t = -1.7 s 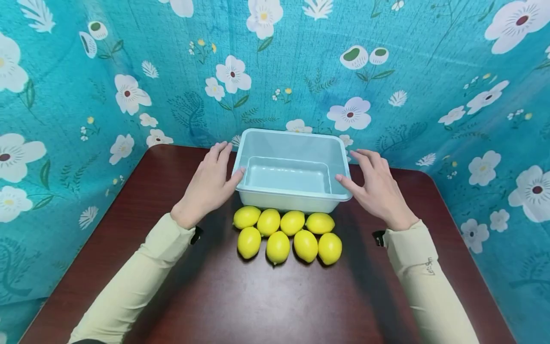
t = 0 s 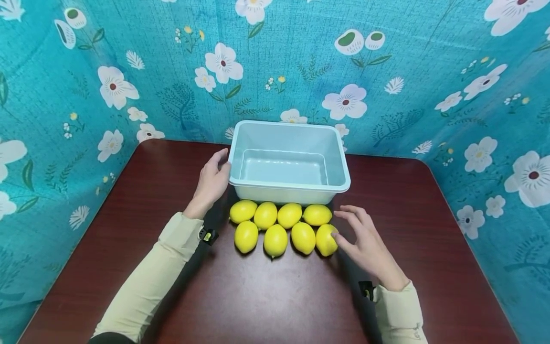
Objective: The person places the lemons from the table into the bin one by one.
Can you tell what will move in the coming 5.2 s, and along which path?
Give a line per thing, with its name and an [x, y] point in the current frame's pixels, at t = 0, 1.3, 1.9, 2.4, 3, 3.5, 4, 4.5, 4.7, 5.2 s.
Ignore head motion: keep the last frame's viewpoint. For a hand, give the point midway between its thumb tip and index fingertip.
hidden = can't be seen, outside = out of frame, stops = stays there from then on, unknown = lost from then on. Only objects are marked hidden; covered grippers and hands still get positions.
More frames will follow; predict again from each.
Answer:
yellow lemon: [327, 240] [327, 240] [329, 240] [330, 242] [333, 246] [332, 247] [333, 248] stops
right hand: [339, 225] [324, 244] [326, 245] [328, 246] [329, 246] [331, 247] [334, 249] [333, 248] [331, 249] [329, 253]

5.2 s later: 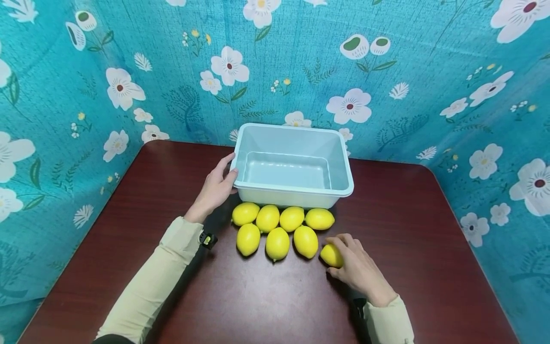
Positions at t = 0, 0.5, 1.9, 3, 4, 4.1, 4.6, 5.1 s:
right hand: [332, 256] [331, 256] [332, 257] [333, 256] [332, 253] [332, 252] [335, 251] [337, 247]

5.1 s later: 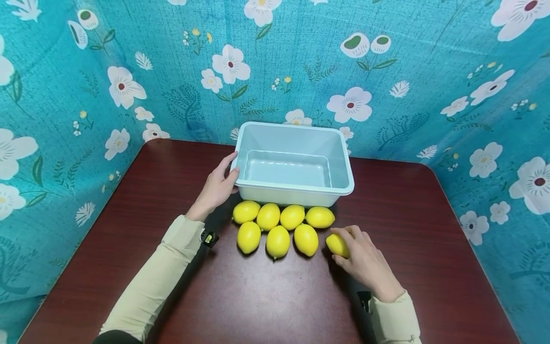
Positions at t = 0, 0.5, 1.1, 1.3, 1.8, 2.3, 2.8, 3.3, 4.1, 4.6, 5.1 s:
yellow lemon: [339, 245] [340, 240] [340, 233] [342, 232] [346, 226] [347, 221] [349, 215] [349, 208] [348, 200] [346, 194] [346, 188]
right hand: [337, 245] [338, 239] [337, 233] [339, 231] [342, 225] [344, 222] [346, 215] [347, 210] [345, 203] [342, 197] [343, 190]

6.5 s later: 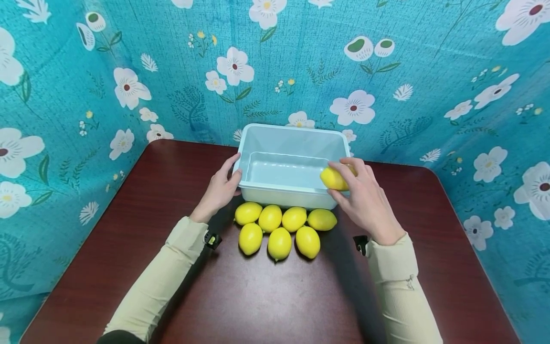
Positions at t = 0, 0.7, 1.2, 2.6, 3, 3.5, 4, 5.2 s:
yellow lemon: [337, 178] [331, 175] [329, 173] [294, 185] stops
right hand: [335, 179] [331, 175] [329, 174] [329, 174] [331, 176] [334, 179] [334, 182] [322, 207]

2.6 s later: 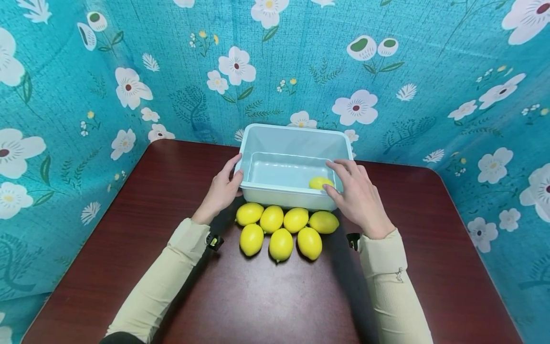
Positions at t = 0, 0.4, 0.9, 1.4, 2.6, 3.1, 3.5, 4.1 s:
right hand: [332, 175] [334, 177] [336, 179] [337, 183] [324, 209] [317, 221] [309, 231] [304, 239]

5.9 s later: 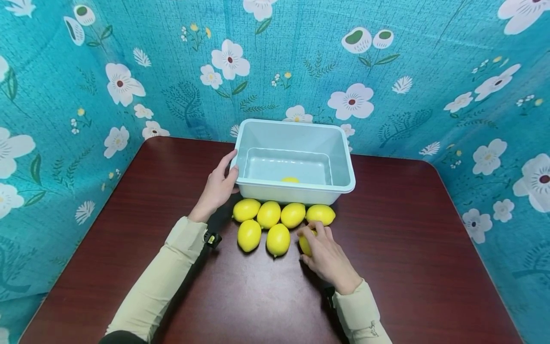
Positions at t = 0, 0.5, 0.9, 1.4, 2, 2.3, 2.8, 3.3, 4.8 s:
yellow lemon: [310, 242] [319, 243] [321, 242] [321, 243] [320, 243] [320, 243] [321, 244] [322, 243] [322, 239]
right hand: [304, 247] [315, 247] [316, 247] [316, 248] [316, 248] [316, 248] [317, 248] [317, 247] [318, 238]

